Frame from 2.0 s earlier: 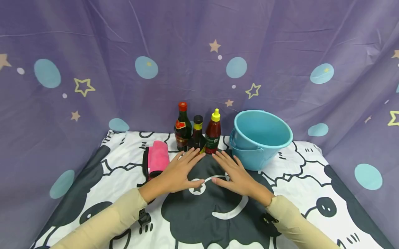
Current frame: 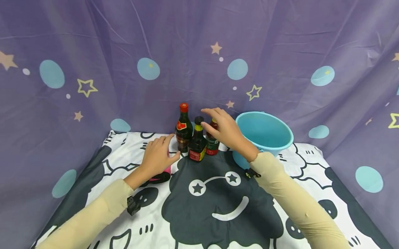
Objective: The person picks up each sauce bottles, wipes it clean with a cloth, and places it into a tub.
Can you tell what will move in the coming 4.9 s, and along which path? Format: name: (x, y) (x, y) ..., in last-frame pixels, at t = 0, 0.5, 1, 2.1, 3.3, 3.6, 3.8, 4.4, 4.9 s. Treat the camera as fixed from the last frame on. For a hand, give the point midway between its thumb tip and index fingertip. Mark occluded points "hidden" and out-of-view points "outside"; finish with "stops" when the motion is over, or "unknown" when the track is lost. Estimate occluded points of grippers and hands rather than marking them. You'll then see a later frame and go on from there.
pink and black cloth: (161, 165) (160, 162) (160, 162) (160, 160) (161, 160) (161, 159) (161, 159) (161, 158) (165, 150)
dark sauce bottle with black cap: (198, 142) (198, 143) (198, 143) (198, 142) (207, 151) (207, 155) stops
left hand: (172, 143) (164, 148) (164, 148) (162, 152) (164, 151) (164, 152) (165, 154) (164, 154) (163, 145)
right hand: (197, 118) (190, 122) (192, 121) (192, 123) (202, 134) stops

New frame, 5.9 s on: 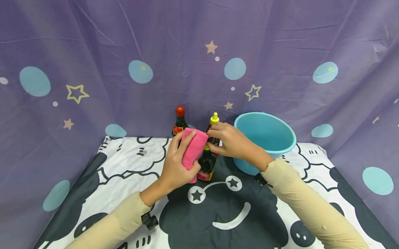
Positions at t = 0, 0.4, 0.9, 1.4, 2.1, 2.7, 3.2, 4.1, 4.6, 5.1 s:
pink and black cloth: (193, 153) (194, 155) (196, 156) (195, 156) (192, 167) (186, 173) (181, 179) (178, 160) (192, 153) (192, 157)
left hand: (191, 147) (193, 150) (195, 153) (193, 152) (192, 167) (186, 172) (183, 178) (180, 153) (192, 141) (192, 143)

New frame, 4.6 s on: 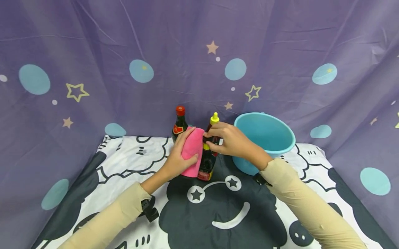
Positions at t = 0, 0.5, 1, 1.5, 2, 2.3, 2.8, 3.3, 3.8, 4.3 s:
pink and black cloth: (192, 152) (192, 157) (190, 159) (188, 162) (187, 164) (187, 164) (186, 166) (184, 168) (180, 174) (181, 156)
left hand: (192, 141) (192, 142) (192, 147) (191, 151) (190, 154) (190, 154) (189, 156) (187, 158) (183, 166) (183, 145)

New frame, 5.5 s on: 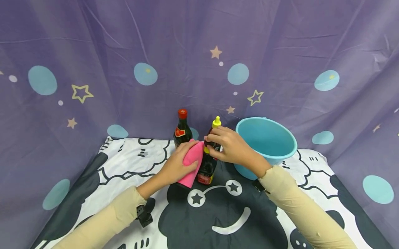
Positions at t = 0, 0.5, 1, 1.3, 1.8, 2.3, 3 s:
pink and black cloth: (191, 164) (187, 171) (183, 174) (181, 179) (180, 179) (176, 179) (173, 178)
dark sauce bottle with black cap: (206, 166) (206, 166) (206, 166) (206, 166) (206, 166) (205, 166) (219, 130)
left hand: (194, 151) (190, 160) (187, 163) (185, 168) (185, 168) (181, 167) (177, 165)
right hand: (202, 145) (202, 145) (201, 145) (202, 145) (200, 145) (201, 147) (223, 98)

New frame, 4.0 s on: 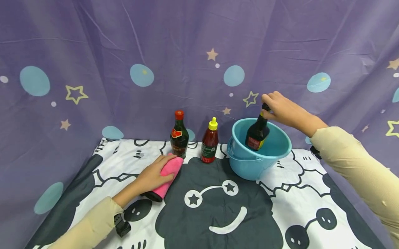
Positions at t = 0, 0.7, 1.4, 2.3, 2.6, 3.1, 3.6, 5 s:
pink and black cloth: (167, 177) (166, 178) (167, 179) (169, 180) (169, 179) (169, 180) (170, 177) (190, 164)
dark sauce bottle with black cap: (259, 131) (257, 143) (256, 144) (258, 139) stops
red sauce bottle with yellow cap: (210, 142) (210, 142) (210, 142) (210, 142) (210, 143) (209, 143) (207, 147) (205, 167)
left hand: (171, 165) (170, 166) (171, 167) (173, 167) (173, 167) (173, 167) (172, 164) (191, 149)
right hand: (261, 109) (256, 127) (255, 127) (206, 123) (205, 127) (207, 128) (207, 135) (202, 148)

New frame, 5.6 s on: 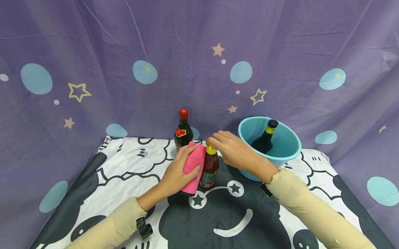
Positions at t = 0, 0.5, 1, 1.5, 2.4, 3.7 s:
pink and black cloth: (193, 169) (189, 174) (186, 182) (182, 176) (192, 170) (181, 178)
left hand: (195, 157) (191, 162) (190, 169) (185, 163) (194, 163) (186, 174)

